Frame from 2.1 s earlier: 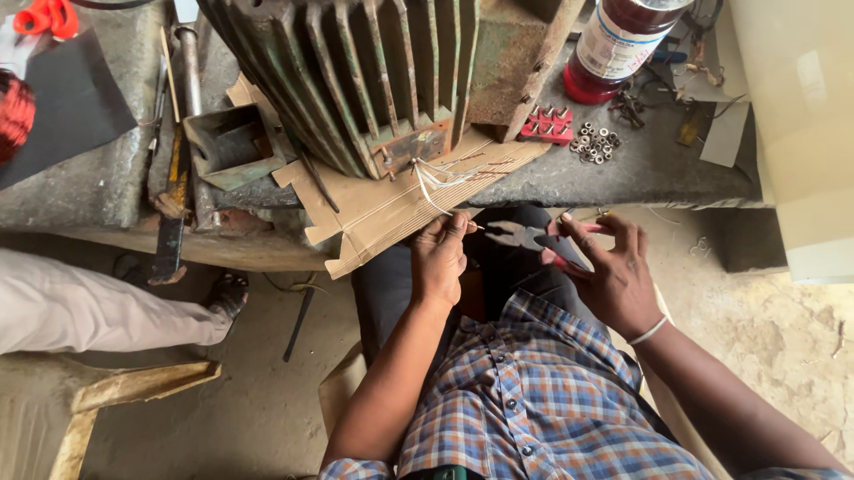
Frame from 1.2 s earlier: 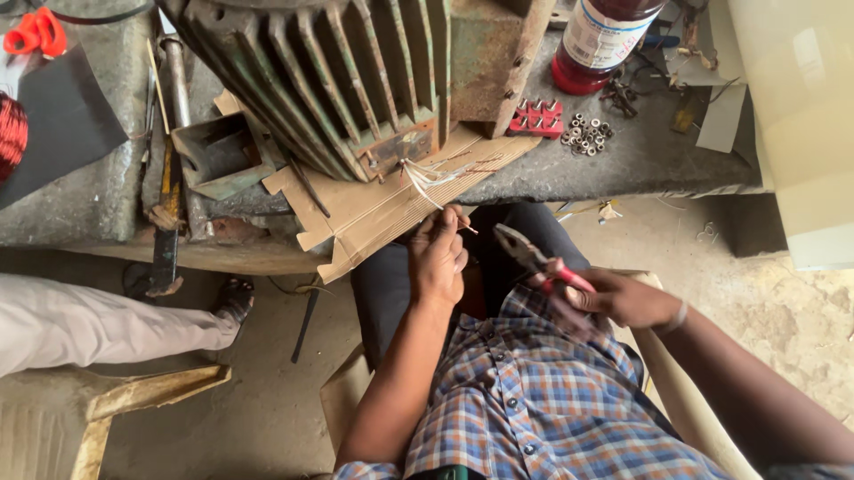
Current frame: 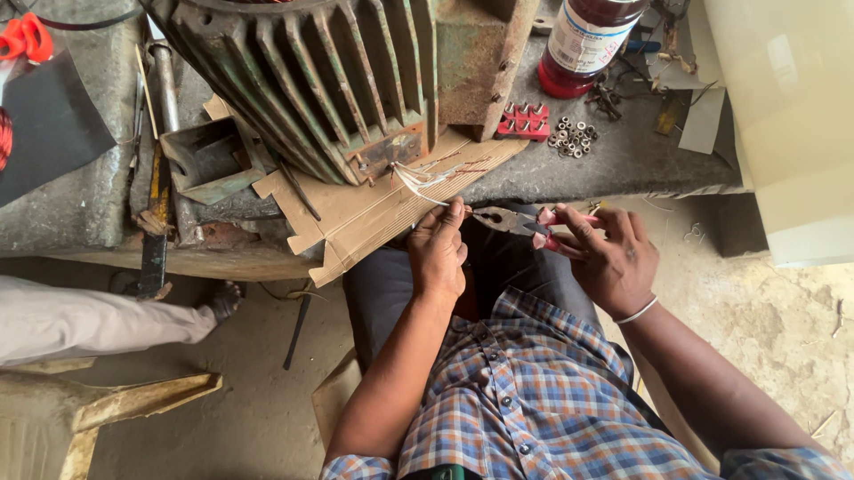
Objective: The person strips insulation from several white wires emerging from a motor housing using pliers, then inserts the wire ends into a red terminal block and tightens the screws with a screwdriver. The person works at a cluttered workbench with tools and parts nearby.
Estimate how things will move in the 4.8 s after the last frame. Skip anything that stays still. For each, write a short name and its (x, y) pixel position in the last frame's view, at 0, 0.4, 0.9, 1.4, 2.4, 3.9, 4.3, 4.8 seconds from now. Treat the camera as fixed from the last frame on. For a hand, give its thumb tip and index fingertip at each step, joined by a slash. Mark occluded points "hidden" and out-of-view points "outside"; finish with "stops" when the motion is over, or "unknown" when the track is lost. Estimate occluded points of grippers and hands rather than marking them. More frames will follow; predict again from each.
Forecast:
red-handled pliers: (536, 228) (518, 270) (537, 237) (531, 241) (528, 245) (523, 237) (536, 259) (520, 236)
right hand: (570, 244)/(561, 207) (557, 295)/(547, 297) (550, 255)/(571, 216) (548, 262)/(551, 227) (549, 268)/(549, 229) (537, 258)/(535, 228) (548, 295)/(532, 268) (533, 259)/(541, 213)

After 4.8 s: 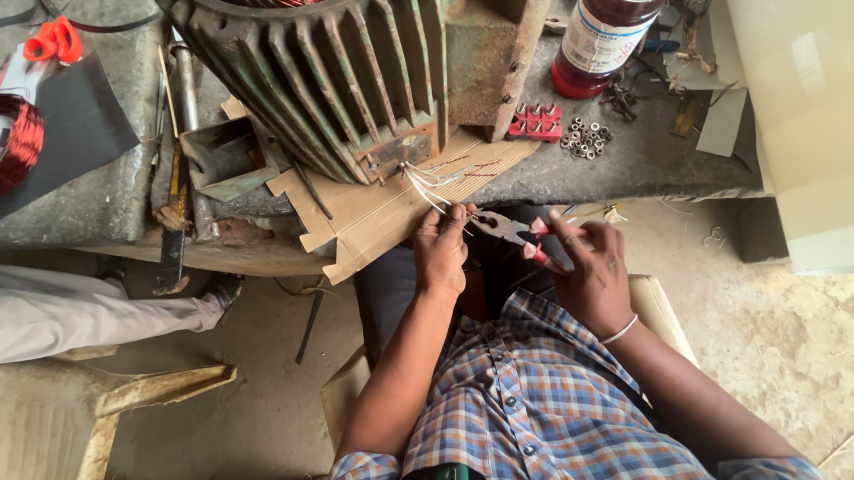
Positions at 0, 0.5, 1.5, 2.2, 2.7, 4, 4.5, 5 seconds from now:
red-handled pliers: (530, 237) (544, 259) (528, 268) (535, 237) (543, 283) (522, 225) stops
left hand: (458, 206)/(460, 212) (457, 210)/(458, 214) (456, 210)/(458, 214) (458, 206)/(463, 209) (465, 201)/(463, 183) (444, 203)/(450, 204) stops
right hand: (544, 260)/(552, 214) (552, 300)/(544, 268) (550, 298)/(532, 282) (555, 254)/(553, 220) (568, 317)/(554, 324) (544, 238)/(543, 200) (547, 241)/(542, 203) (534, 253)/(533, 213)

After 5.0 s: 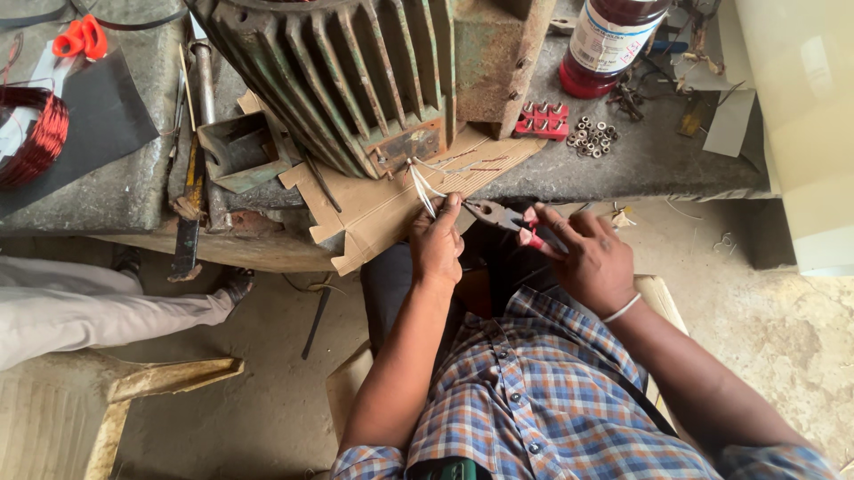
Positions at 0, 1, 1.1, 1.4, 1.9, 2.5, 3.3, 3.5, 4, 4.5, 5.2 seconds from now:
red-handled pliers: (524, 225) (522, 249) (514, 263) (545, 248) (523, 255) (536, 238) (546, 243) (536, 238) (541, 271) (590, 256) (557, 234)
left hand: (452, 194)/(459, 200) (457, 202)/(461, 204) (456, 206)/(459, 209) (459, 203)/(463, 208) (457, 204)/(460, 207) (459, 202)/(464, 209) (459, 202)/(465, 209) (457, 202)/(463, 208) (448, 208)/(462, 229) (467, 165)/(478, 170) (470, 196)/(475, 203)
right hand: (539, 250)/(538, 210) (528, 285)/(520, 246) (536, 301)/(515, 274) (548, 278)/(564, 224) (535, 276)/(527, 240) (553, 260)/(561, 214) (556, 264)/(569, 220) (549, 260)/(557, 217) (561, 302)/(543, 302) (594, 291)/(586, 267) (566, 250)/(576, 216)

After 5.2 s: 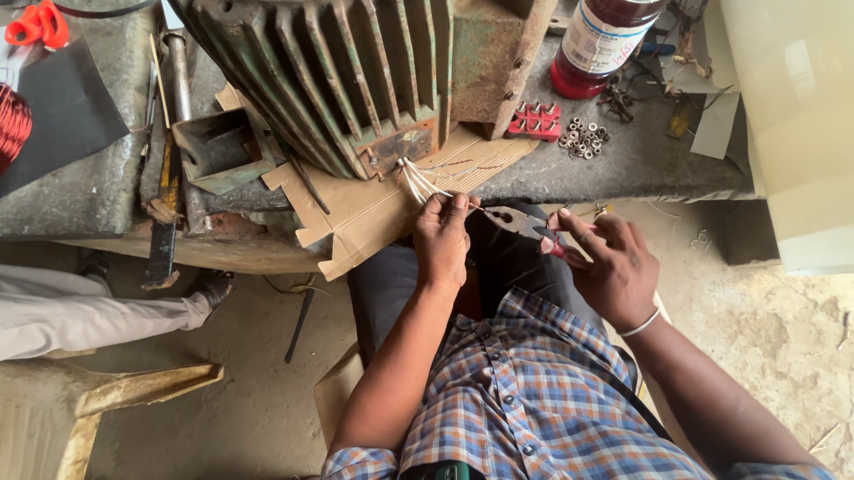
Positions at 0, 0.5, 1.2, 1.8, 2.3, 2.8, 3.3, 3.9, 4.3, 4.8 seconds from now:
red-handled pliers: (547, 235) (552, 254) (535, 260) (582, 265) (581, 217) (552, 237) (548, 234) (555, 287) (550, 236) (543, 270)
left hand: (460, 197)/(465, 203) (461, 199)/(465, 207) (462, 200)/(468, 206) (472, 170)/(483, 164) (466, 169)/(476, 164) (461, 194)/(463, 203) (468, 191)/(469, 204) (464, 194)/(470, 206) (465, 191)/(470, 206) (467, 197)/(470, 208)
right hand: (556, 251)/(566, 217) (554, 292)/(558, 244) (542, 292)/(526, 270) (588, 301)/(576, 278) (584, 247)/(598, 196) (556, 272)/(563, 215) (555, 254)/(560, 217) (566, 322)/(550, 277) (561, 251)/(572, 214) (558, 313)/(537, 288)

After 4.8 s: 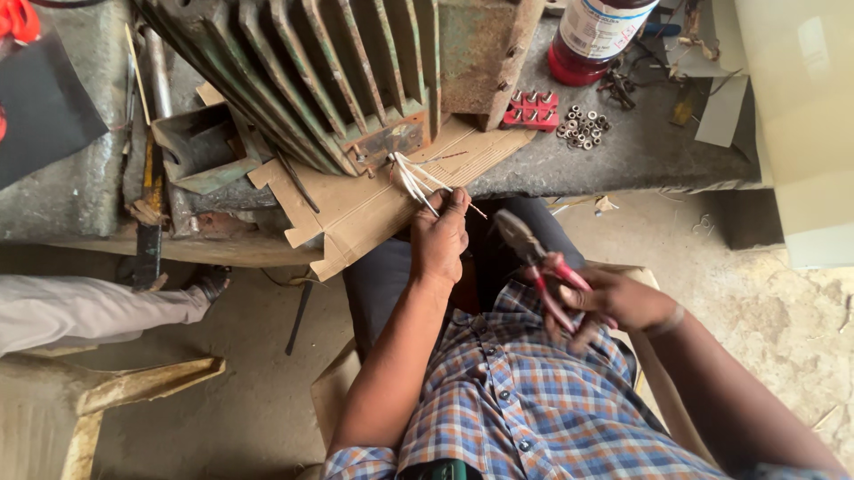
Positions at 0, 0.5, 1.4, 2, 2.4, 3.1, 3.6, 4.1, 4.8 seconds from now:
red-handled pliers: (540, 263) (547, 235) (554, 229) (548, 233) (538, 260) (597, 190) (535, 195) (557, 211) (529, 228)
left hand: (462, 190)/(465, 201) (462, 187)/(467, 205) (462, 187)/(466, 201) (461, 189)/(467, 202) (461, 192)/(464, 206) (441, 160)/(456, 161) (440, 171)/(452, 176) stops
right hand: (556, 307)/(535, 281) (551, 251)/(568, 212) (565, 246)/(578, 209) (557, 258)/(558, 221) (571, 272)/(529, 281) (607, 228)/(616, 164) (562, 220)/(556, 174) (567, 251)/(567, 196) (531, 268)/(520, 230)

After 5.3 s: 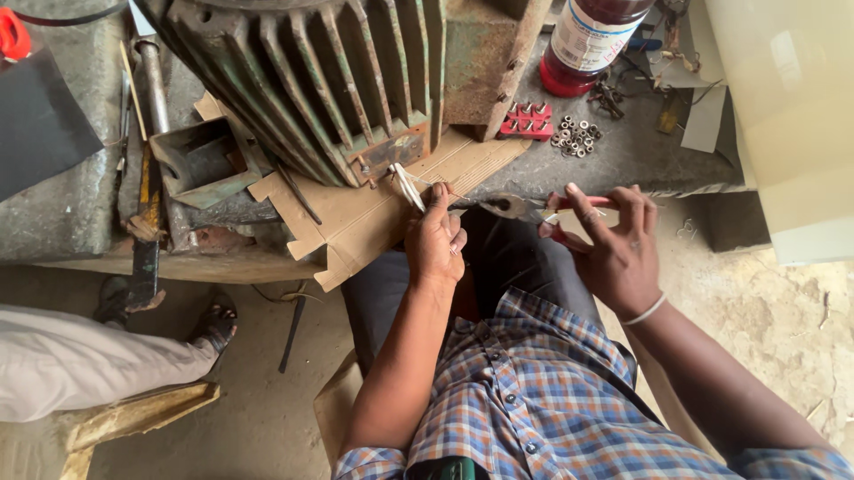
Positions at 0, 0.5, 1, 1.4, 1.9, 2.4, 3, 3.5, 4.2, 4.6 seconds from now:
red-handled pliers: (547, 215) (517, 251) (669, 148) (664, 128) stops
red terminal block: (526, 121) (526, 121) (526, 121) (514, 119) (522, 258) (507, 269) (490, 275) (392, 188) (337, 244) (348, 256)
bunch of white motor wires: (410, 188) (409, 189) (429, 198) (429, 198) (429, 198) (429, 198) (429, 198) (429, 198) (429, 198) (427, 188)
left hand: (437, 185)/(449, 189) (435, 186)/(446, 191) (432, 263)/(443, 255) (394, 321)/(383, 300) (471, 273)/(467, 257) (498, 282)/(485, 280) (473, 293)/(464, 265) (383, 201)/(359, 187) (317, 271)/(301, 250) (333, 281)/(317, 258)
right hand: (552, 237)/(570, 187) (542, 277)/(523, 273) (650, 194)/(674, 149) (515, 144)/(526, 89) (522, 283)/(532, 236) (527, 289)/(518, 254) (499, 301)/(495, 250) (416, 195)/(403, 164) (457, 294)/(443, 274) (467, 211)/(475, 186)

